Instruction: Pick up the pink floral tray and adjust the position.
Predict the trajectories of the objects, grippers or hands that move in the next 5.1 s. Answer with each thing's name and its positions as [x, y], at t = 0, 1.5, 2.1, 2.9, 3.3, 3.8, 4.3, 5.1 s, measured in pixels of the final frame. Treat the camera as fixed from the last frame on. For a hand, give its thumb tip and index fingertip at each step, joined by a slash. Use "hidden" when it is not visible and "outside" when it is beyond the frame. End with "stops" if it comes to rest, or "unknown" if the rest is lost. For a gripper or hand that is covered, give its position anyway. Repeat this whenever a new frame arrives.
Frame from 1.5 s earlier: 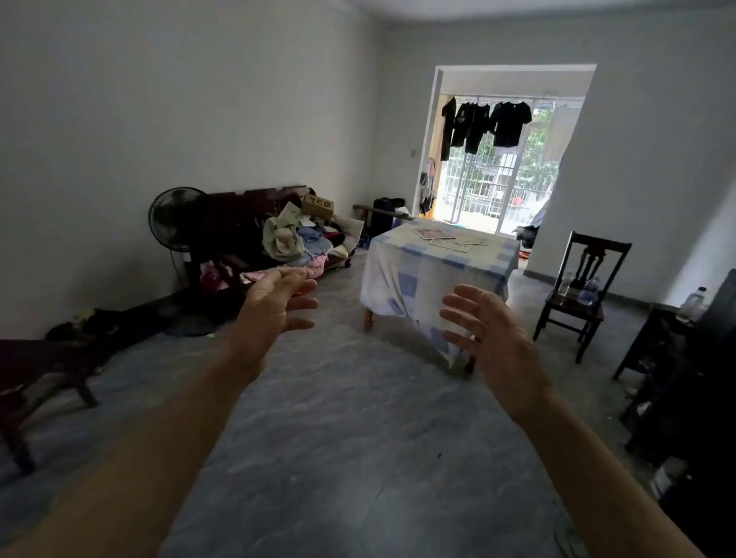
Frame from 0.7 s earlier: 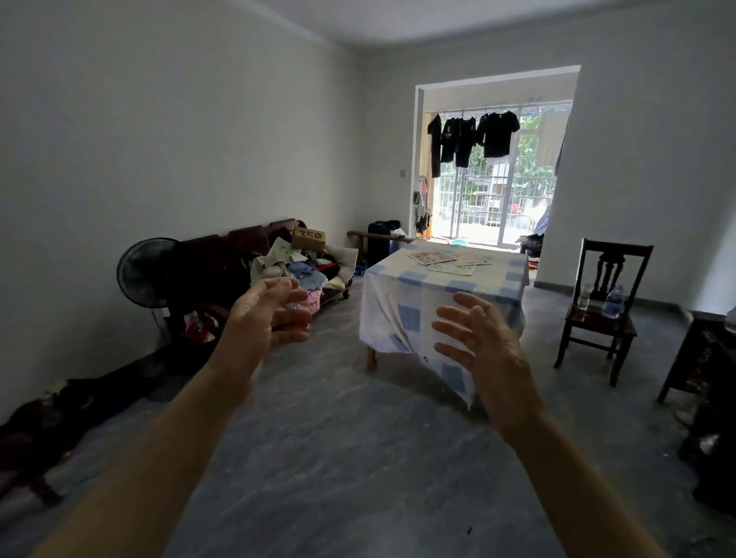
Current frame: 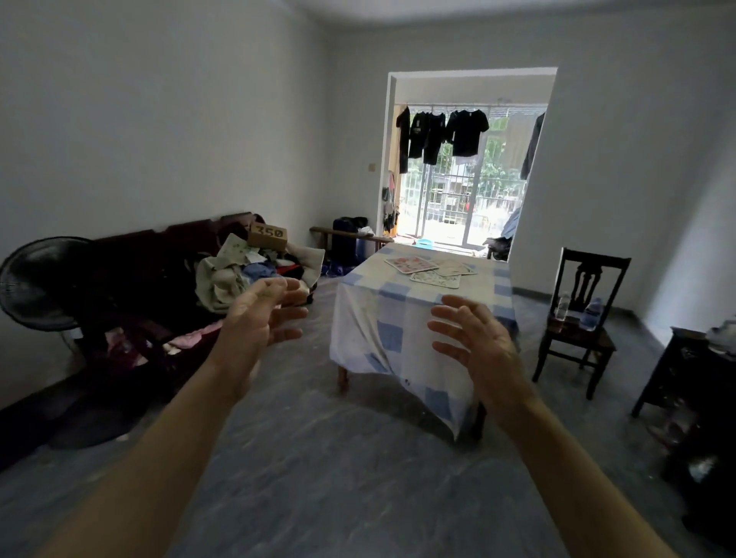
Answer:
left hand: [280, 282]/[300, 286] [295, 214]/[302, 221] [302, 214]/[307, 221] [316, 205]/[321, 213] [323, 198]/[328, 205] [348, 197]/[352, 204] [375, 205]/[377, 211] [407, 215]/[406, 219]
right hand: [457, 307]/[440, 299] [347, 220]/[346, 220] [346, 217]/[344, 218] [348, 213]/[347, 215] [348, 210]/[349, 211] [368, 212]/[369, 213] [385, 215]/[385, 214] [401, 223]/[403, 225]

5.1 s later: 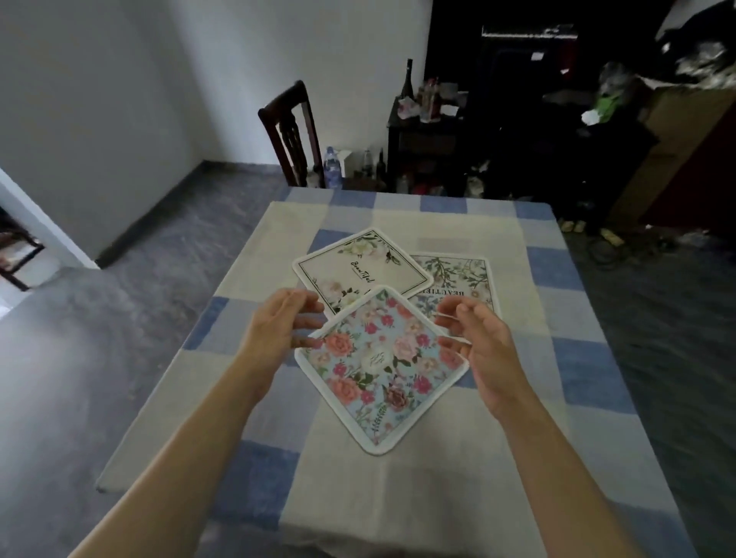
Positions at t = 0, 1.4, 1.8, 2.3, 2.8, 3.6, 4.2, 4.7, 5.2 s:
pink floral tray: [378, 361] [378, 361] [378, 361] [378, 360] [378, 360] [384, 360] [376, 419] stops
left hand: [298, 290]/[317, 303] [336, 280]/[347, 286] [320, 310]/[330, 317] [312, 371]/[317, 377] [322, 372]/[325, 374] [314, 343]/[321, 344] [306, 393]/[310, 387] [321, 415]/[308, 401] [349, 367]/[346, 361]
right hand: [453, 309]/[440, 307] [451, 273]/[441, 272] [430, 279]/[422, 281] [415, 320]/[417, 314] [429, 317]/[426, 313] [468, 352]/[468, 347] [462, 416]/[462, 412] [453, 422]/[460, 413] [452, 448]/[465, 446]

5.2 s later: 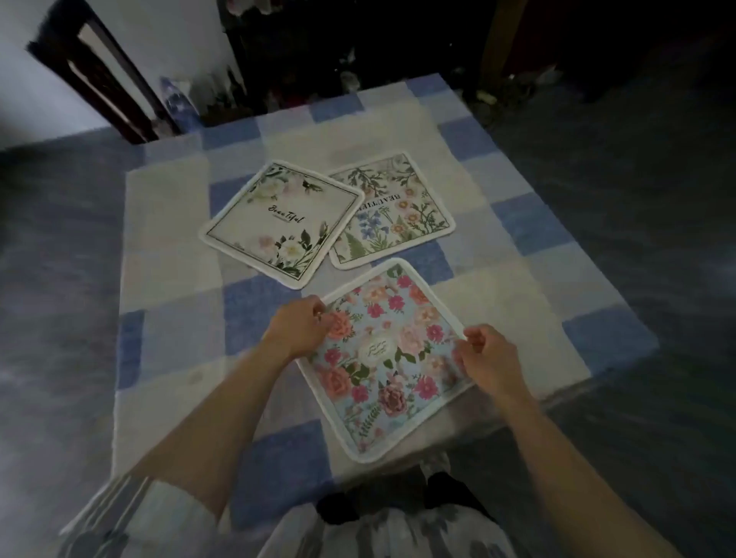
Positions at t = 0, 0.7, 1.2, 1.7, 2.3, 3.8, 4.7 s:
pink floral tray: [378, 349] [371, 350] [371, 350] [370, 349] [354, 325] [388, 343] [387, 351]
left hand: [330, 318]/[323, 313] [339, 308]/[337, 292] [334, 313]/[323, 296] [324, 296]/[323, 295] [290, 302]/[293, 299] [315, 373]/[315, 371] [311, 364]/[307, 362]
right hand: [458, 343]/[466, 335] [438, 404]/[440, 413] [423, 400]/[427, 411] [434, 408]/[440, 403] [435, 334]/[436, 327] [453, 310]/[451, 304] [444, 328]/[451, 324]

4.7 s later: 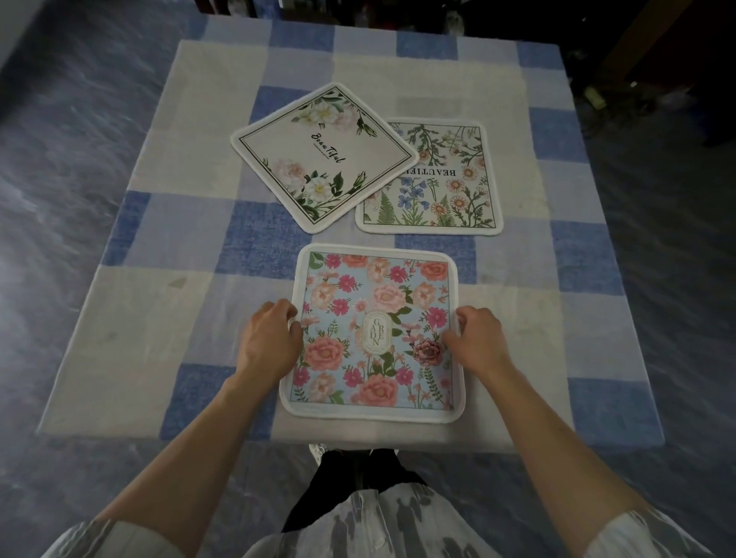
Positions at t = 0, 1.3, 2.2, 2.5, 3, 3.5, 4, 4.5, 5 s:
pink floral tray: [376, 333] [378, 334] [375, 337] [372, 342] [371, 342] stops
left hand: [294, 316]/[292, 312] [284, 327]/[292, 328] [287, 319]/[292, 315] [284, 346]/[292, 340] [286, 329]/[291, 320] [282, 335]/[286, 320] [281, 340]/[288, 327] [294, 333]/[288, 330] [298, 324]/[289, 307]
right hand: [444, 332]/[454, 330] [462, 338]/[455, 319] [463, 351]/[455, 341] [461, 340]/[454, 321] [450, 349]/[443, 339] [455, 364]/[446, 346] [459, 360]/[448, 336] [441, 353]/[448, 339] [430, 353]/[446, 323]

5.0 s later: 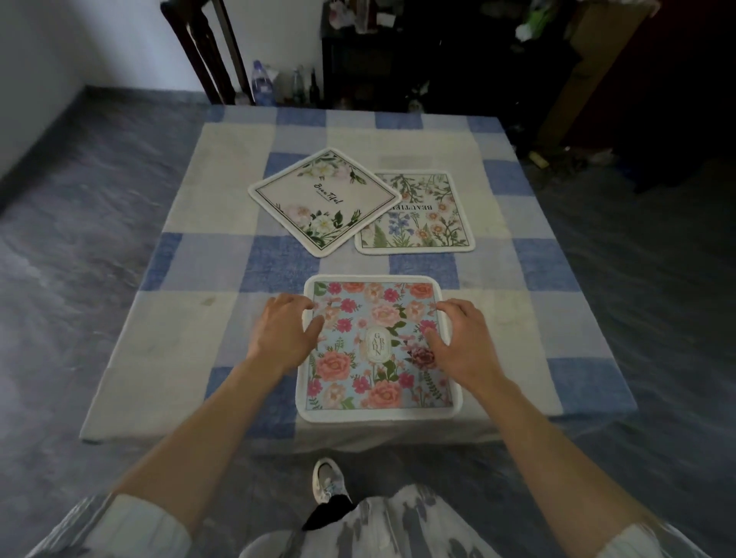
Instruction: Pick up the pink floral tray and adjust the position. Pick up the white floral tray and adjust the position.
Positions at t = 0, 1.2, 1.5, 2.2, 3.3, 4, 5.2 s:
left hand: [319, 315]/[309, 304] outside outside outside [160, 64]/[168, 61] [256, 81]/[260, 79] [298, 152]/[302, 152]
right hand: [428, 327]/[438, 304] [119, 389]/[137, 345] [85, 327]/[95, 293] [51, 173]/[72, 152] [183, 110]/[206, 102] [238, 108]/[257, 108] [335, 190]/[352, 196]

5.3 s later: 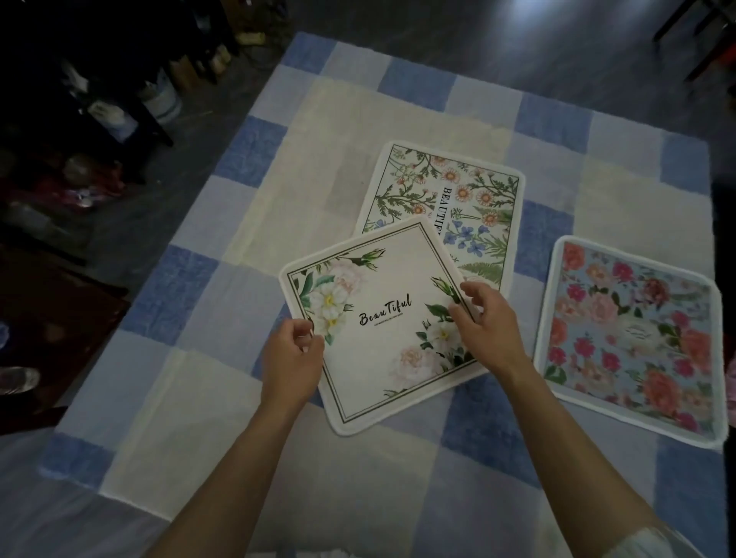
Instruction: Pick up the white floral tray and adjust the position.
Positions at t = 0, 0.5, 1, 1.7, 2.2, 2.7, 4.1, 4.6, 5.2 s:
white floral tray with script lettering: [385, 312] [385, 312] [386, 312] [411, 374] [394, 472] [386, 446] [387, 446] [384, 448] [381, 452]
left hand: [317, 334]/[311, 325] [317, 337]/[307, 328] [303, 337]/[312, 326] [313, 377]/[328, 377] [287, 471]/[298, 475] [290, 439]/[301, 434] [337, 363]/[341, 341] [342, 360]/[345, 340] [344, 350]/[347, 347]
right hand: [451, 304]/[460, 284] [451, 305]/[462, 285] [465, 302]/[468, 281] [524, 404]/[526, 382] [509, 543]/[515, 524] [490, 508]/[492, 490] [454, 382]/[450, 358] [457, 369]/[450, 355] [462, 373]/[458, 371]

